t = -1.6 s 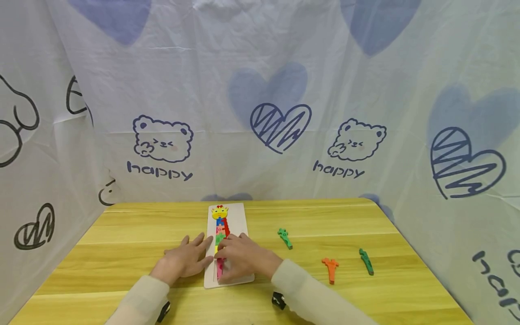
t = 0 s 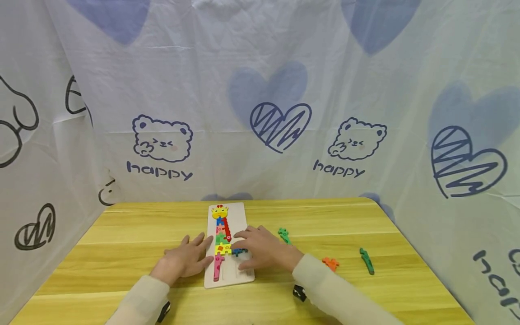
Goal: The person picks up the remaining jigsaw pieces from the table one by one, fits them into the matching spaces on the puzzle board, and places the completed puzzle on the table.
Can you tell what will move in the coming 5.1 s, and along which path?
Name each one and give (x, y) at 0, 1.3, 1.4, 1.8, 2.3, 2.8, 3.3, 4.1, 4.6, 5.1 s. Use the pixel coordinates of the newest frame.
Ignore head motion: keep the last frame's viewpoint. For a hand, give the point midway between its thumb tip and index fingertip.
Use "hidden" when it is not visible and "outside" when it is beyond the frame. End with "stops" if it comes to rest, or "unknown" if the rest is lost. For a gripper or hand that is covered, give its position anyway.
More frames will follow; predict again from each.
light green giraffe leg puzzle piece: (285, 237) (287, 238) (287, 238) (286, 239) (282, 238) (269, 241) (255, 250) (232, 261) (228, 265) (225, 264)
right hand: (233, 253) (279, 236) (279, 237) (279, 237) (275, 238) (264, 240) (250, 247) (228, 259) (223, 263) (221, 262)

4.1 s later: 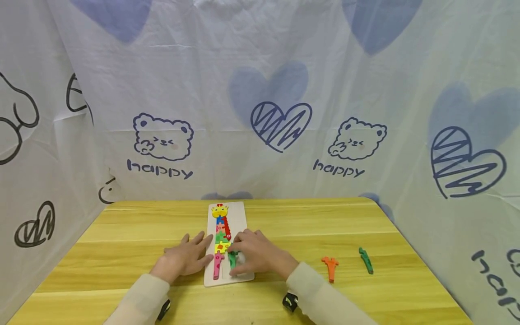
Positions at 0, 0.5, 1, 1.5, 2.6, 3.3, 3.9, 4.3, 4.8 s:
right hand: (228, 258) (223, 262) (221, 261) (220, 262) (220, 263) (221, 264) (221, 263) (229, 260) (260, 255)

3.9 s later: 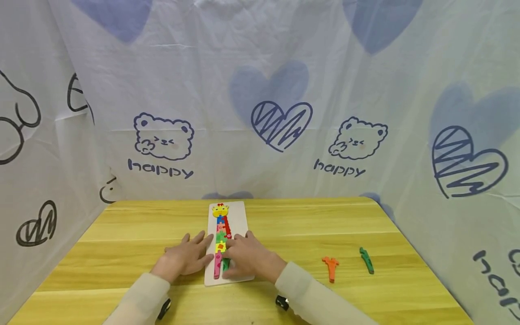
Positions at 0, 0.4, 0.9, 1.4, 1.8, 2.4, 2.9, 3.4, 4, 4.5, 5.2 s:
orange giraffe leg puzzle piece: (331, 267) (331, 267) (331, 267) (331, 267) (329, 265) (329, 266) (330, 266) (317, 256) (292, 252) (271, 252) (249, 256)
right hand: (222, 263) (230, 260) (261, 254) (296, 258) (312, 262) (318, 266) (318, 265) (307, 255) (284, 251) (265, 251) (243, 255)

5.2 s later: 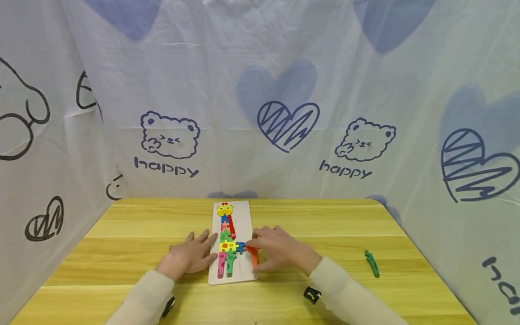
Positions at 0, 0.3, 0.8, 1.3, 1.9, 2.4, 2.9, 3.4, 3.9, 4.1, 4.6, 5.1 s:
orange giraffe leg puzzle piece: (253, 256) (247, 258) (243, 259) stops
right hand: (247, 254) (242, 258) (237, 257) (237, 259) (241, 257) (264, 251) (293, 249) (317, 245) (334, 249) (340, 253) (352, 261) (357, 262)

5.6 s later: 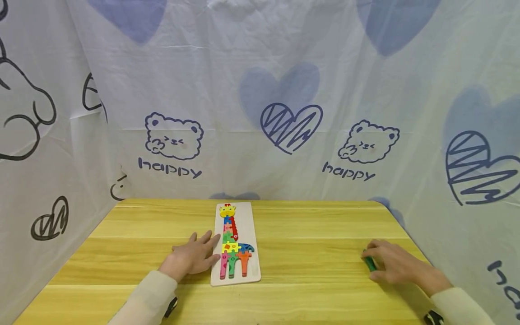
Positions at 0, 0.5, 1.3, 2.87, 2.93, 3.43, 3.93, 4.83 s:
dark green giraffe leg puzzle piece: (371, 264) (348, 255) (313, 251) (263, 257) (262, 257) (256, 260) (253, 262) hidden
right hand: (356, 261) (338, 252) (305, 248) (258, 253) (256, 254) (250, 258) (246, 260) unknown

